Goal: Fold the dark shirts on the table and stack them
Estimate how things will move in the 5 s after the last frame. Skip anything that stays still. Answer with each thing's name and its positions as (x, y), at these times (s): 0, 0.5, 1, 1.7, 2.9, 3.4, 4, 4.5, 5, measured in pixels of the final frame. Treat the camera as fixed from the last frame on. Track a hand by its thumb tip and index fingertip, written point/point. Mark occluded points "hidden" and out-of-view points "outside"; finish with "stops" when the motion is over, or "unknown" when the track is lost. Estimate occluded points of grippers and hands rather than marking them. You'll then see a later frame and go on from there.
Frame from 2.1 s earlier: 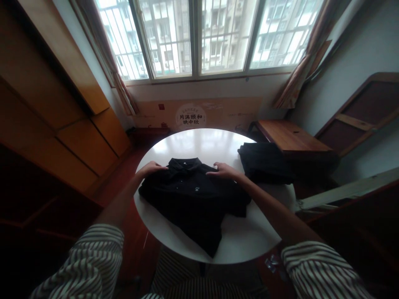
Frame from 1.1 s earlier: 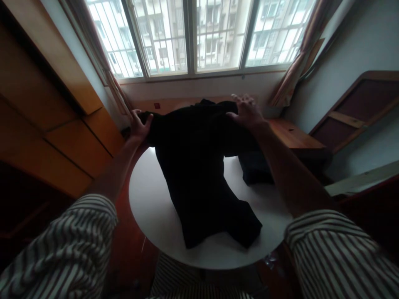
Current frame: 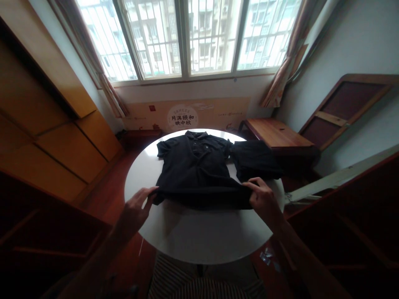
black polo shirt: (198, 171) (198, 177) (196, 178) (194, 182) (195, 182) (195, 180) (195, 180) (195, 188) (195, 187)
left hand: (155, 198)/(160, 192) (153, 208)/(160, 206) (134, 219)/(144, 212) (151, 204)/(155, 203) (153, 151)/(150, 151) (155, 148)/(150, 143) (177, 150)/(170, 146) stops
right hand: (255, 193)/(241, 186) (203, 224)/(197, 211) (246, 197)/(232, 189) (230, 203)/(228, 202) (178, 197)/(175, 185) (178, 200)/(174, 186) (179, 198)/(177, 185) (202, 140)/(202, 138) (200, 138)/(202, 137)

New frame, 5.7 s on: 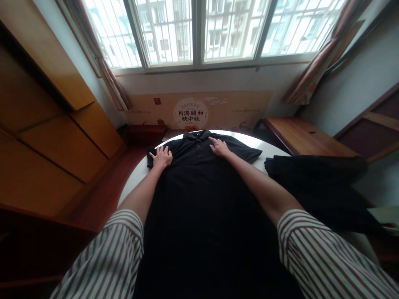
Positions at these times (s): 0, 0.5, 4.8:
left hand: (169, 151)/(168, 148) (187, 192)/(191, 187) (179, 168)/(175, 159)
right hand: (210, 146)/(209, 138) (242, 257)/(230, 223) (236, 143)/(238, 142)

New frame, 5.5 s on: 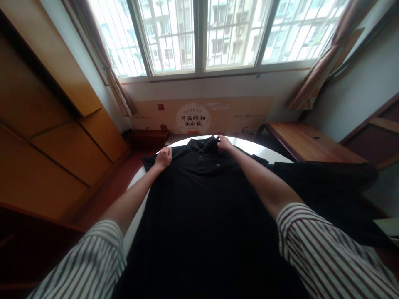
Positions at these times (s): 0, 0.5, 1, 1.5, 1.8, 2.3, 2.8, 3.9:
black polo shirt: (204, 209) (207, 212) (203, 208) (202, 210) (203, 207) (205, 215) (206, 220) hidden
left hand: (171, 150)/(174, 150) (177, 151)/(178, 148) (172, 142)/(172, 140) (168, 146)/(167, 145) (155, 159)/(152, 159) (172, 223)/(175, 218) outside unknown
right hand: (215, 145)/(215, 140) (212, 152)/(213, 145) (211, 138)/(214, 139) (212, 161)/(211, 153) (200, 253)/(195, 212) outside outside outside/(141, 282)

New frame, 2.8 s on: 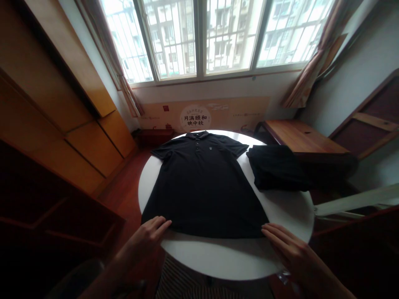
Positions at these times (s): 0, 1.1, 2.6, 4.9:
black polo shirt: (201, 179) hidden (204, 189) (205, 189)
right hand: (279, 241)/(259, 234) (166, 230)/(160, 214) (165, 249)/(154, 228) (238, 136)/(241, 135)

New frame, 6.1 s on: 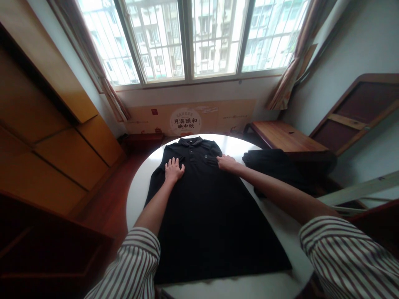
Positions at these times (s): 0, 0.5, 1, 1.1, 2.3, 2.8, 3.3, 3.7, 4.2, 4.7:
left hand: (183, 165)/(177, 159) (183, 166)/(178, 159) (184, 166)/(178, 159) (183, 166)/(178, 159) (175, 185)/(172, 176) (173, 266)/(179, 240) (140, 273)/(163, 259) (125, 273)/(143, 253) (111, 284)/(118, 276) (112, 281)/(115, 273)
right hand: (216, 164)/(216, 161) (214, 143)/(217, 144) (213, 139)/(215, 138) (214, 138)/(216, 137) (241, 258)/(230, 222) (294, 260)/(268, 250) (306, 260)/(276, 252) (307, 260)/(279, 253) (308, 267)/(283, 261) (319, 271)/(293, 264)

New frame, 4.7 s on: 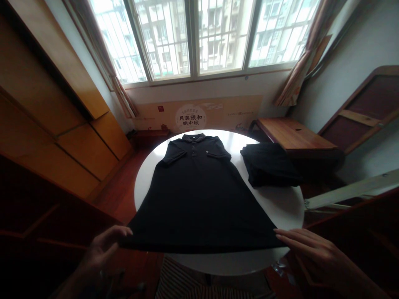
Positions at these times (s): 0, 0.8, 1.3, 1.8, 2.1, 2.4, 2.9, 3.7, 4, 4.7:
black polo shirt: (197, 189) (200, 202) (199, 177) (201, 165) (202, 167) (201, 168) (200, 165) (197, 175) (198, 173) (202, 200)
left hand: (123, 240)/(124, 237) (106, 266)/(116, 265) (123, 167)/(122, 165) (165, 135)/(163, 138) (170, 137)/(169, 140) (178, 144)/(178, 141) (171, 165)/(174, 162) (150, 196)/(160, 193) (150, 190)/(158, 187) (152, 146)/(149, 144)

